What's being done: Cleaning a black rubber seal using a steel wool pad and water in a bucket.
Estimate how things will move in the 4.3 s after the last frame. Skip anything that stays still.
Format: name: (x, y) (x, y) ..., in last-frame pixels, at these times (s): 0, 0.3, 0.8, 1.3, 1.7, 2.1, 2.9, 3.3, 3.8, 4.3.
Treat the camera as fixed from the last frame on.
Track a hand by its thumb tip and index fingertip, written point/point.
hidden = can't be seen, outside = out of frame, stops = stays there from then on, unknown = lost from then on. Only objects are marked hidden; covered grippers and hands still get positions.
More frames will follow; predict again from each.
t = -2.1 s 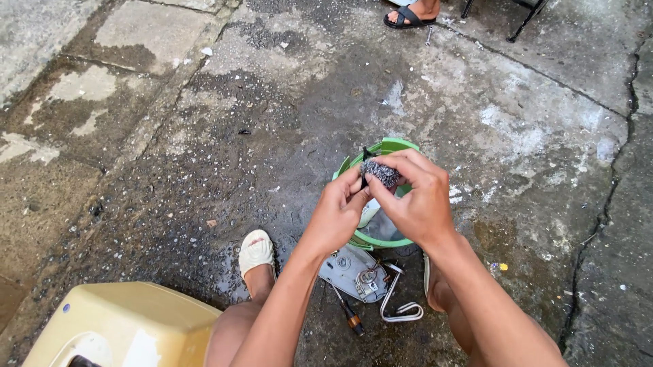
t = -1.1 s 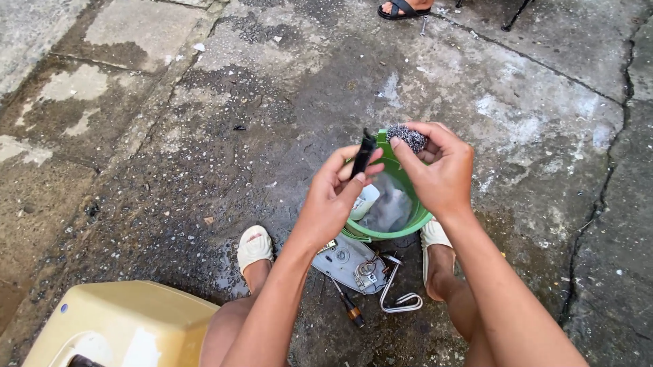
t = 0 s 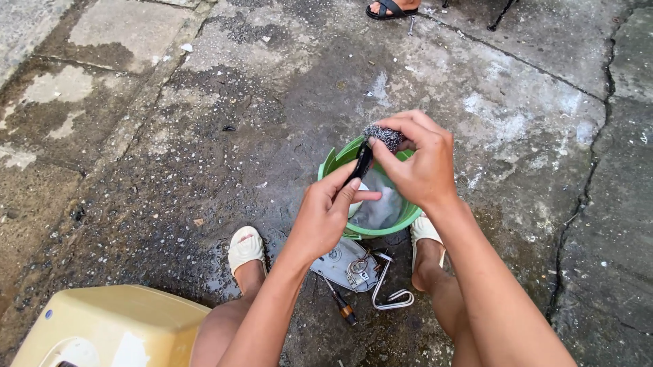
black rubber seal ring: (361, 163) (349, 162) (345, 159) (344, 163) (343, 155) (343, 156) (345, 159) (340, 162) (346, 164) (348, 163)
steel wool pad: (384, 138) (372, 159) (360, 169) (368, 156) (374, 146) (377, 148) (382, 141) (367, 152) (364, 168) (371, 168)
left hand: (355, 178)/(371, 153) (348, 175)/(363, 151) (338, 168)/(356, 168) (342, 158)/(366, 152) (350, 171)/(356, 149) (339, 154)/(354, 161) (347, 162)/(357, 157) (353, 172)/(363, 154) (355, 178)/(366, 156) (358, 178)/(369, 156)
right hand: (373, 145)/(374, 130) (363, 166)/(362, 150) (357, 172)/(354, 154) (362, 153)/(362, 137) (365, 154)/(365, 139) (372, 154)/(372, 137) (376, 145)/(376, 128) (364, 149)/(362, 136) (356, 169)/(353, 157) (358, 166)/(358, 157)

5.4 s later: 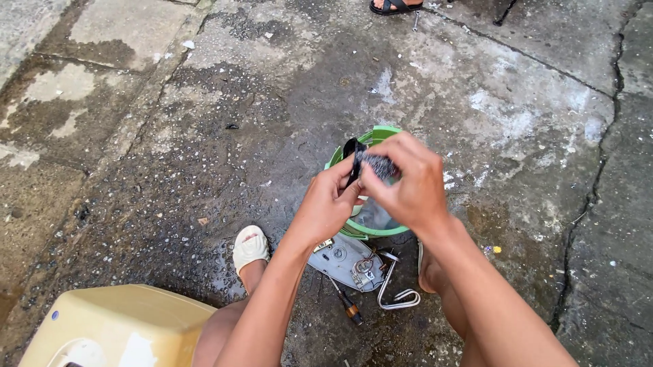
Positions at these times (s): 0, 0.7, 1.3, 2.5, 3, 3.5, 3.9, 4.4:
black rubber seal ring: (353, 160) (357, 160) (365, 166) (355, 160) (358, 158) (353, 154) (355, 156) (371, 171)
steel wool pad: (379, 165) (394, 145) (385, 153) (379, 155) (378, 157) (375, 160) (376, 157) (402, 136)
left hand: (367, 181)/(378, 154) (363, 169)/(379, 158) (374, 182)/(383, 152) (368, 188)/(372, 154) (369, 188)/(380, 158) (367, 183)/(375, 152) (368, 180)/(373, 153) (374, 193)/(388, 163)
right hand: (368, 156)/(371, 150) (399, 157)/(396, 117) (383, 158)/(383, 148) (376, 152)/(378, 152) (377, 153)/(381, 155) (377, 156)/(376, 150) (376, 149)/(376, 146) (399, 133)/(399, 130)

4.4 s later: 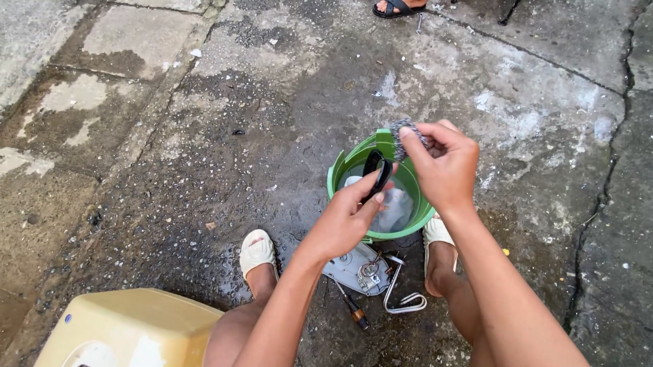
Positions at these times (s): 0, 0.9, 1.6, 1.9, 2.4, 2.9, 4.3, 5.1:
black rubber seal ring: (377, 173) (366, 156) (367, 168) (370, 161) (342, 151) (364, 161) hidden hidden
steel wool pad: (407, 139) (391, 151) (383, 148) (398, 131) (381, 212) (387, 209) (404, 211) (407, 206)
left hand: (379, 195)/(393, 165) (364, 169)/(374, 174) (370, 176)/(385, 154) (370, 173)/(381, 150) (338, 154)/(348, 149) (357, 161)/(362, 156) (368, 216)/(364, 218) (373, 190)/(358, 177)
right hand: (404, 135)/(404, 132) (381, 174)/(390, 129) (379, 155)/(388, 139) (398, 139)/(404, 130) (379, 215)/(380, 203) (389, 223)/(387, 216) (401, 212)/(403, 203) (400, 207)/(407, 199)

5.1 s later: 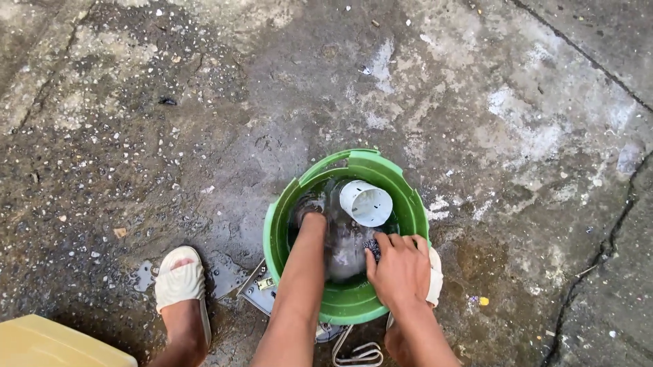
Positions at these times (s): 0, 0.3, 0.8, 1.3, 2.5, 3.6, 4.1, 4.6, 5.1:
black rubber seal ring: hidden hidden (285, 269) (158, 273) (296, 290) (302, 214) (284, 311) hidden hidden
bent metal heating element: (353, 349) (353, 349) (353, 349) (353, 349) (353, 349) (351, 328) (355, 331) outside (372, 232)
left hand: (337, 203)/(322, 181) (327, 230)/(325, 228) (277, 289)/(288, 269) (144, 313)/(161, 282) (257, 290)/(273, 273) (296, 218)/(286, 206) outside/(328, 318) (305, 349)/(313, 307) (278, 343)/(280, 293)
right hand: (363, 249)/(374, 236) (352, 248)/(374, 259) (353, 251)/(364, 236) (337, 241)/(344, 219) (333, 307)/(328, 265) (330, 358)/(327, 351) outside/(334, 354) outside (378, 224)/(393, 215)

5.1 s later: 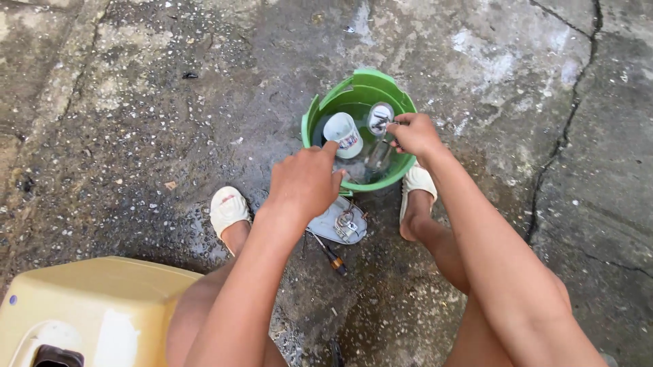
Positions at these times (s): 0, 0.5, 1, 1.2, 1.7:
bent metal heating element: (384, 133) (376, 144) (370, 153) (368, 156) (384, 133)
left hand: (340, 175)/(334, 151) (326, 173)/(315, 155) (328, 181)/(319, 153) (325, 175)/(318, 150) (330, 186)/(322, 161)
right hand: (387, 126)/(396, 123) (371, 169)/(378, 169) (376, 168)/(380, 173) (373, 157)/(379, 168) (386, 128)/(399, 135)

